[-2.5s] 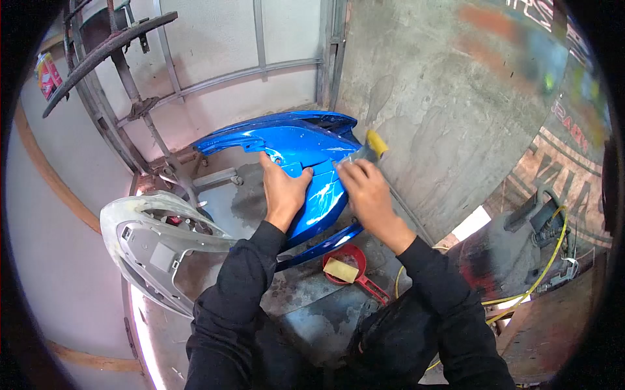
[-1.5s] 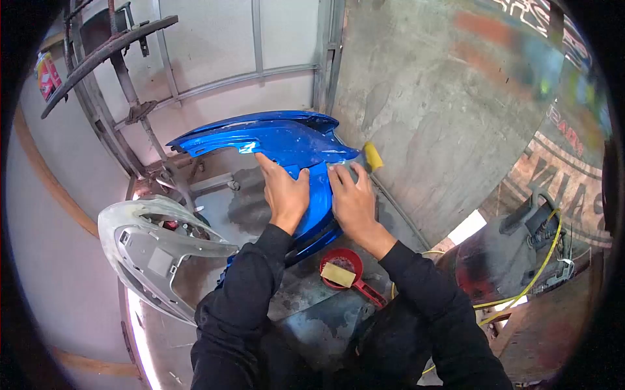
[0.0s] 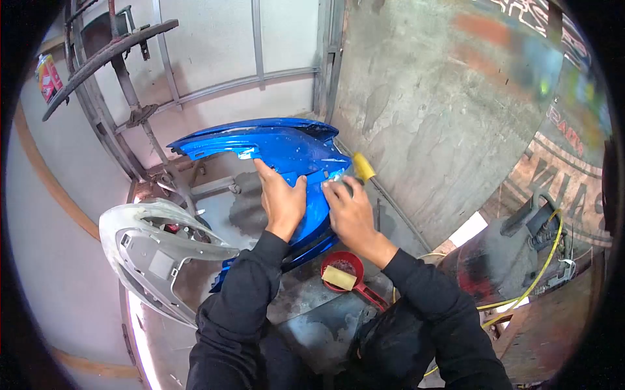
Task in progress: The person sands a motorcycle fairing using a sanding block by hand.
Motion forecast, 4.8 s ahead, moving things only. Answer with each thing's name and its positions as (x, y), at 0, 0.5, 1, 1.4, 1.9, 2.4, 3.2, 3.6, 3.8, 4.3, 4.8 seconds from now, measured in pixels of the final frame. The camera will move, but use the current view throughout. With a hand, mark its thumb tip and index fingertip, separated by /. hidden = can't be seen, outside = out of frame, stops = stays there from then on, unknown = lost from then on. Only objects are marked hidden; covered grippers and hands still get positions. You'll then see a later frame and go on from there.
folded grey and yellow sandpaper: (355, 173) (361, 169) (369, 163) (361, 170) (363, 168) (376, 166) (366, 159) (369, 158) (372, 161) (362, 155) (375, 159)
right hand: (335, 204)/(325, 183) (340, 201)/(330, 180) (340, 199)/(333, 175) (339, 203)/(331, 181) (342, 202)/(333, 179) (350, 195)/(341, 169) (342, 191)/(336, 167) (336, 182)/(332, 162) (341, 180)/(338, 163) (333, 177)/(329, 169) (347, 179)/(343, 176)

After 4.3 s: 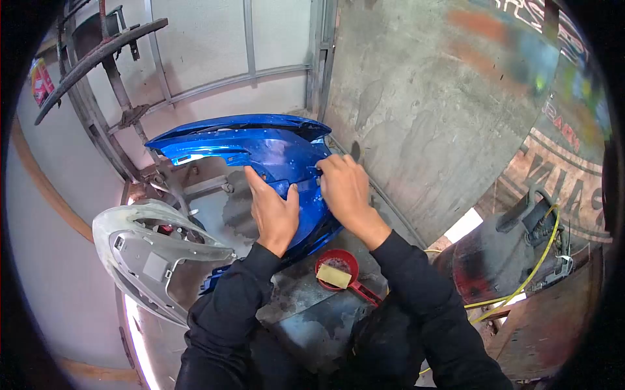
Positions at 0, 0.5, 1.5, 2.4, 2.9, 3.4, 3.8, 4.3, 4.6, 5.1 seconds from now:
blue motorcycle fairing: (282, 171) (284, 174) (281, 175) (280, 196) (277, 193) (281, 189) (283, 173) stops
folded grey and yellow sandpaper: (353, 152) (368, 156) (368, 156) (333, 164) (348, 167) (343, 156) (352, 167) (347, 157) (349, 159) (336, 165)
left hand: (292, 186)/(244, 164) (293, 189)/(249, 163) (283, 188)/(235, 161) (269, 191)/(250, 147) (265, 187)/(248, 152) (266, 185)/(248, 153) (277, 177)/(240, 158) stops
right hand: (325, 175)/(321, 167) (339, 177)/(335, 174) (340, 175)/(333, 166) (332, 205)/(310, 196) (343, 209)/(322, 198) (336, 194)/(315, 183) (330, 201)/(319, 185) (330, 187)/(320, 175) stops

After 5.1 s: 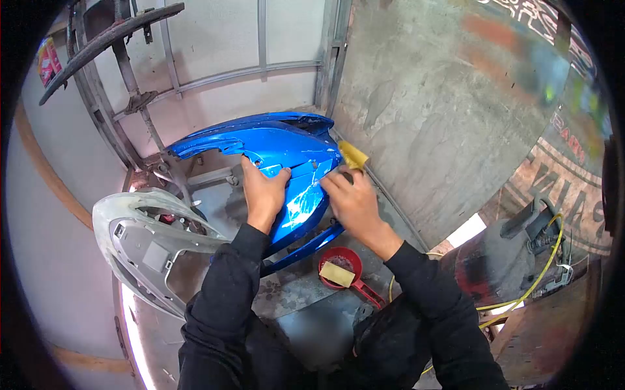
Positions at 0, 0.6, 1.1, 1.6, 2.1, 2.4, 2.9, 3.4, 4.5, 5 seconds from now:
folded grey and yellow sandpaper: (351, 161) (347, 168) (334, 182) (315, 193) (344, 167) (319, 190) (339, 172) (348, 169) (334, 180) (341, 171)
right hand: (342, 187)/(331, 173) (331, 202)/(317, 185) (316, 219)/(300, 202) (312, 226)/(293, 213) (326, 209)/(310, 190) (314, 227)/(297, 214) (324, 217)/(306, 196) (329, 211)/(316, 191) (326, 216)/(315, 198) (318, 220)/(307, 196)

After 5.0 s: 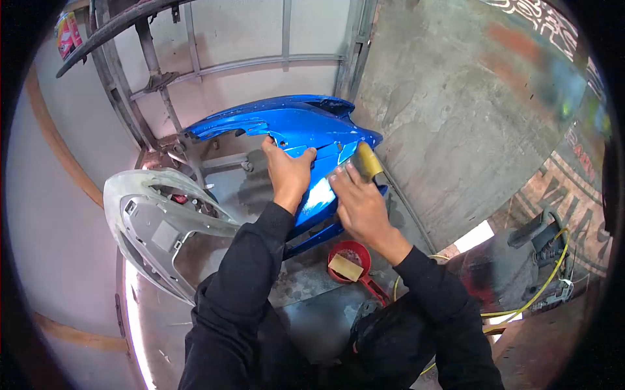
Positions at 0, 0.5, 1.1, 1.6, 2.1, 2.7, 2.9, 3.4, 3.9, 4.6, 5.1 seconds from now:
folded grey and yellow sandpaper: (364, 163) (361, 165) (355, 177) (361, 169) (371, 164) (330, 201) (350, 182) (351, 174) (347, 172) (359, 166) (364, 161)
right hand: (337, 209)/(329, 184) (341, 201)/(333, 174) (340, 211)/(326, 188) (339, 203)/(330, 181) (351, 205)/(346, 178) (329, 231)/(315, 210) (333, 214)/(323, 190) (337, 211)/(330, 186) (324, 212)/(316, 187) (334, 217)/(319, 193) (339, 201)/(333, 172)

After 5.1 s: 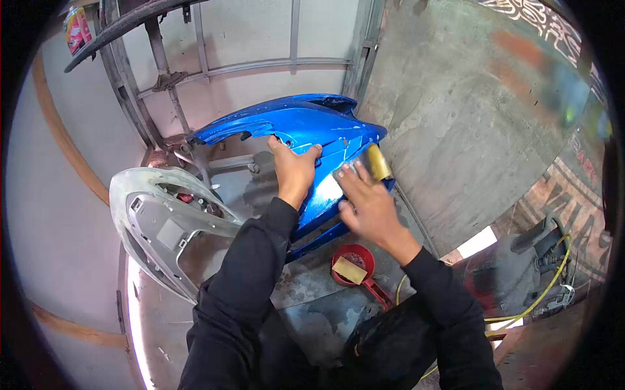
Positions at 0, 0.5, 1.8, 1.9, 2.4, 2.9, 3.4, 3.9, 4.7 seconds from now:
blue motorcycle fairing: (323, 144) (336, 143) (311, 143) (314, 144) (336, 171) (327, 173) (329, 162) (324, 159) (333, 157)
folded grey and yellow sandpaper: (371, 165) (364, 161) hidden hidden hidden (369, 257) (357, 191) (342, 202) (352, 190)
left hand: (318, 147)/(281, 135) (331, 155)/(318, 136) (310, 164)/(290, 134) (311, 165)/(290, 135) (336, 189)/(316, 159) (327, 190)/(305, 165) (330, 187)/(314, 159) (332, 178)/(315, 150) (335, 179)/(322, 148)
right hand: (345, 203)/(341, 174) (346, 187)/(338, 170) (357, 236)/(352, 231) (351, 247)/(346, 243) (349, 255)/(350, 256) (358, 244)/(358, 242) (345, 230)/(328, 219) (335, 235)/(319, 224) (350, 224)/(328, 214)

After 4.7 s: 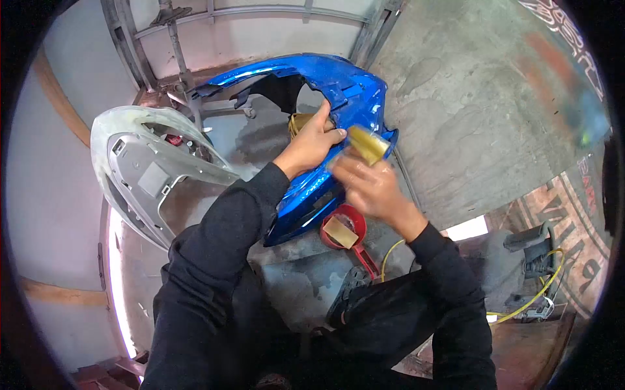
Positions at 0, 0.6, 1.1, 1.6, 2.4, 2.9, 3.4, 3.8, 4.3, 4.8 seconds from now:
blue motorcycle fairing: (347, 107) (351, 101) (349, 93) stops
folded grey and yellow sandpaper: (364, 147) (357, 162) (356, 159) (358, 165) (341, 175) (345, 175) (349, 171) (362, 159) (370, 146) (367, 150)
left hand: (347, 132)/(335, 97) (349, 126)/(335, 88) (348, 120)/(334, 84) (346, 109)/(329, 78) stops
right hand: (356, 185)/(334, 169) (341, 202)/(320, 185) (339, 202)/(320, 182) (334, 206)/(318, 182) (321, 219)/(302, 200) (323, 221)/(304, 202) (321, 215)/(307, 194) (331, 206)/(316, 185) (339, 193)/(323, 174) (334, 199)/(322, 176)

